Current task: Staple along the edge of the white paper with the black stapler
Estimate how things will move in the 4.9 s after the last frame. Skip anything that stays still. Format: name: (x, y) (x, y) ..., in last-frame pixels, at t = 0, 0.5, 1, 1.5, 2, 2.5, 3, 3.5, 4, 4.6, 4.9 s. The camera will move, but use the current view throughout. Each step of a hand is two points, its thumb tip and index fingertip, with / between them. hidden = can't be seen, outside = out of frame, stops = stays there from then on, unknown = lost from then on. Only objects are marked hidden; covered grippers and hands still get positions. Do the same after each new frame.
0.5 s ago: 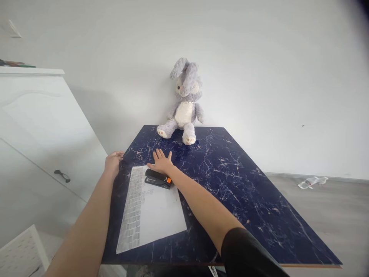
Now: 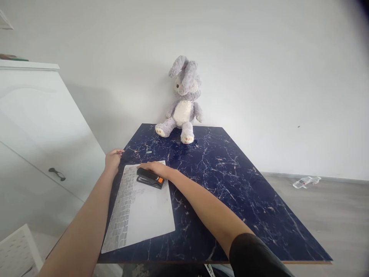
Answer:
white paper with pencil drawing: (141, 203) (164, 202) (180, 204) (180, 204) (179, 206) (176, 211) (176, 213) (178, 212) (179, 212) stops
black stapler: (150, 178) (173, 181) (186, 183) (186, 182) (195, 169) (208, 167) (207, 168) (205, 168) stops
left hand: (121, 156)/(124, 152) (125, 157)/(130, 155) (127, 158)/(132, 155) (129, 156)/(135, 154) (181, 174)/(185, 166) (178, 176)/(189, 174) (181, 179)/(195, 175) (184, 179)/(197, 175) (188, 181)/(200, 175) (192, 182)/(201, 175) (192, 182)/(202, 174)
right hand: (143, 170)/(135, 173) (167, 174)/(159, 175) (177, 176)/(170, 174) (179, 171)/(173, 172) (199, 172)/(194, 162) (210, 170)/(204, 162) (208, 170)/(202, 164) (200, 160)/(201, 167) stops

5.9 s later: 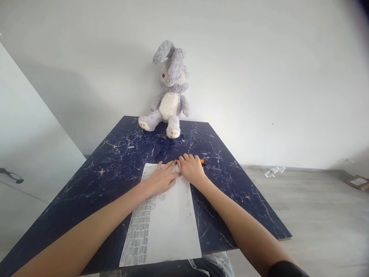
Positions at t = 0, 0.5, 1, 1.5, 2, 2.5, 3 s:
white paper with pencil drawing: (163, 209) (164, 212) (162, 211) (183, 188) (175, 194) stops
black stapler: (193, 162) (194, 162) (172, 176) (175, 175) (172, 181) stops
left hand: (175, 178)/(183, 175) (176, 178)/(184, 173) (153, 164)/(153, 166) (164, 176)/(166, 172) (160, 192)/(164, 177) (162, 191)/(161, 180) (161, 191)/(162, 180)
right hand: (178, 161)/(182, 163) (194, 165)/(192, 161) (172, 180)/(175, 176) (174, 183)/(172, 174) (188, 185)/(171, 179) stops

